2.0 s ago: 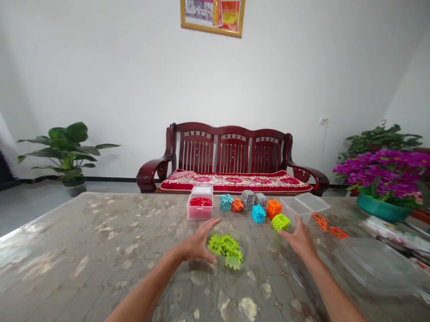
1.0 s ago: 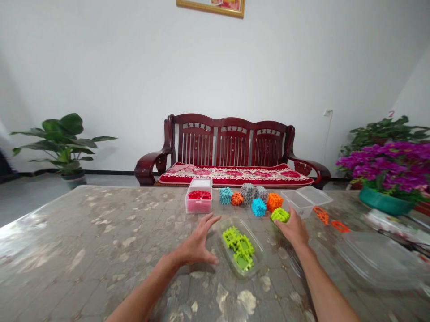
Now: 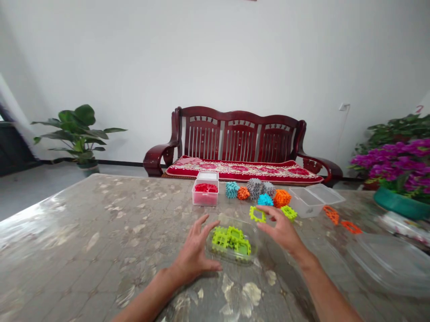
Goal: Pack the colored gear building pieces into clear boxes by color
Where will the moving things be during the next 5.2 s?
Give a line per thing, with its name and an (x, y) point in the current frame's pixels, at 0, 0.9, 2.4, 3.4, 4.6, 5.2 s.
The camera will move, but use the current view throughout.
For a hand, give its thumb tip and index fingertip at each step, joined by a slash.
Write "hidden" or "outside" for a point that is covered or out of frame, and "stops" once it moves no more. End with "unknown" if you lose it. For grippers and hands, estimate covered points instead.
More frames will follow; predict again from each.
green open square frame piece: (258, 215) (232, 233) (249, 228) (248, 236) (244, 237) (241, 239)
left hand: (221, 269)/(217, 223) (223, 263)/(219, 223) (217, 250)/(216, 237) stops
right hand: (259, 222)/(257, 208) (237, 244)/(230, 240) (254, 238)/(246, 219) (254, 245)/(244, 230) (255, 243)/(243, 231) (247, 240)/(239, 237)

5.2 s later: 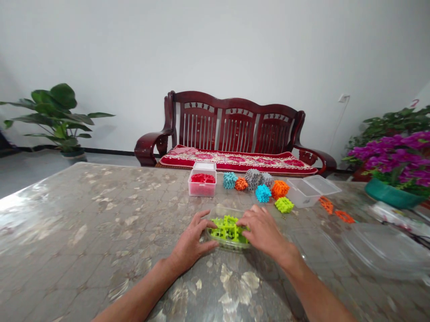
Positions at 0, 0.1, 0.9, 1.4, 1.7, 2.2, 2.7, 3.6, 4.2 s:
green square grid piece: (284, 203) (284, 203) (283, 201) (282, 201) (243, 204) (217, 220) (237, 217) (242, 227) (238, 231)
left hand: (214, 241)/(215, 230) (214, 241)/(215, 230) (213, 240)/(214, 232) (212, 244)/(214, 226) (214, 245)/(212, 214) (215, 245)/(210, 211) (215, 245)/(218, 223) (216, 245)/(223, 228) (219, 246)/(226, 224)
right hand: (246, 231)/(237, 228) (246, 230)/(237, 228) (281, 204)/(284, 199) (284, 205)/(289, 198) (248, 212)/(246, 198) (227, 226)/(219, 210) (248, 225)/(240, 210) (256, 232)/(248, 223) (248, 233)/(235, 229)

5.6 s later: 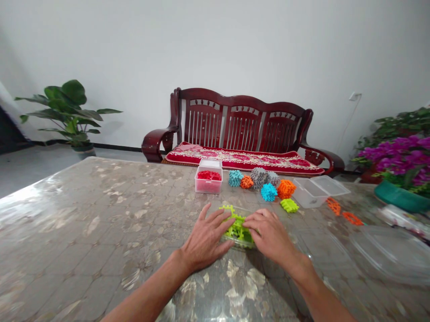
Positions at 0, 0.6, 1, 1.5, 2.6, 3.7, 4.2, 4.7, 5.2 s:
small green open frame piece: (290, 204) (290, 204) (290, 204) (290, 204) (260, 203) hidden hidden hidden hidden
solid green gear plate: hidden hidden hidden hidden hidden (289, 204) (289, 204) (232, 221) (224, 228)
left hand: (233, 242)/(237, 223) (234, 239)/(238, 227) (237, 238)/(240, 223) (219, 229)/(223, 210) (216, 247)/(214, 231) (216, 246)/(217, 237) (216, 248)/(215, 242) (216, 247)/(214, 228) (222, 247)/(220, 231)
right hand: (251, 228)/(240, 228) (250, 228)/(237, 227) (253, 228)/(239, 228) (275, 211)/(267, 206) (266, 210)/(265, 200) (292, 206)/(295, 199) (290, 207)/(295, 200) (242, 232)/(235, 216) (232, 233)/(228, 231)

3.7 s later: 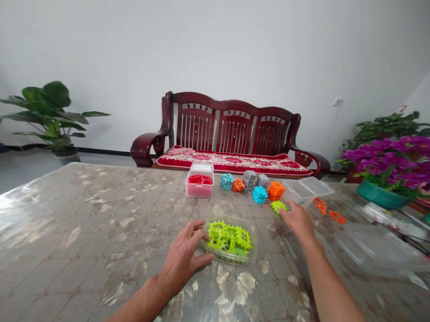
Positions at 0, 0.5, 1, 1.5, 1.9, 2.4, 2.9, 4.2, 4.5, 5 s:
solid green gear plate: (279, 206) (279, 205) (222, 226) (214, 232) (213, 235) (217, 237) (212, 235) (216, 226) (214, 226) (211, 240)
solid green gear plate: hidden hidden (278, 206) (278, 206) (278, 206) (278, 206) (278, 206) (254, 215) stops
left hand: (207, 252)/(207, 243) (207, 254)/(205, 247) (206, 253)/(204, 233) (212, 253)/(210, 236) (212, 250)/(215, 237) (211, 253)/(219, 235) (213, 241)/(216, 227) (220, 215)/(215, 220) (220, 213)/(214, 222) (211, 229)/(215, 221)
right hand: (281, 208)/(284, 201) (280, 209)/(285, 202) (232, 236)/(225, 220) (222, 238)/(218, 236) (222, 234)/(218, 235) (288, 207)/(287, 202) (277, 211)/(279, 205) unknown

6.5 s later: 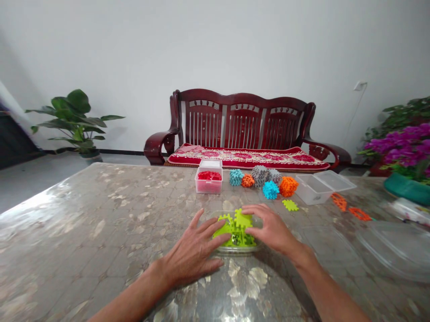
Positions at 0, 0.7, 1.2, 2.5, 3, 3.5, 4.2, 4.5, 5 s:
solid green gear plate: (264, 211) (264, 211) (264, 211) (264, 211) (266, 211) (269, 215) (248, 236) stops
solid green gear plate: (243, 219) (233, 222) (237, 223) stops
left hand: (221, 263)/(231, 238) (221, 261)/(231, 235) (231, 258)/(238, 233) (225, 245)/(233, 220) (214, 252)/(221, 221) (221, 254)/(224, 219) (222, 252)/(223, 218) (223, 252)/(224, 217) (219, 251)/(222, 216)
right hand: (250, 227)/(242, 214) (244, 229)/(234, 225) (253, 221)/(246, 217) (271, 213)/(269, 203) (270, 215)/(268, 208) (278, 220)/(272, 210) (263, 235)/(249, 227) (255, 235)/(245, 237) (289, 203)/(287, 196)

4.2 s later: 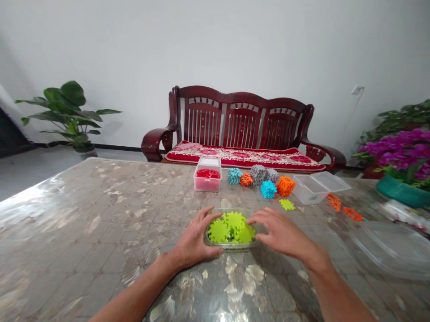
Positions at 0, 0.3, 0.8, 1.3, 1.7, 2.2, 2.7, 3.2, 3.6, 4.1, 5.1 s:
solid green square gear plate: (287, 205) (287, 205) (286, 203) (284, 206) (257, 211) (234, 224) stops
left hand: (220, 250)/(221, 216) (220, 249)/(222, 215) (216, 248)/(220, 214) (218, 252)/(219, 215) (217, 250)/(218, 212) (217, 250)/(218, 212) (218, 250)/(218, 211) (219, 251)/(218, 210) (222, 257)/(215, 208) (221, 255)/(213, 204) (212, 223)/(212, 205)
right hand: (260, 233)/(246, 225) (253, 233)/(242, 235) (286, 202)/(284, 196) (285, 208)/(286, 204) (262, 217)/(259, 199) (246, 237)/(235, 232) (244, 231)/(233, 229) (246, 224)/(236, 223) (255, 209)/(251, 204) (252, 212)/(248, 208) (252, 213)/(246, 209)

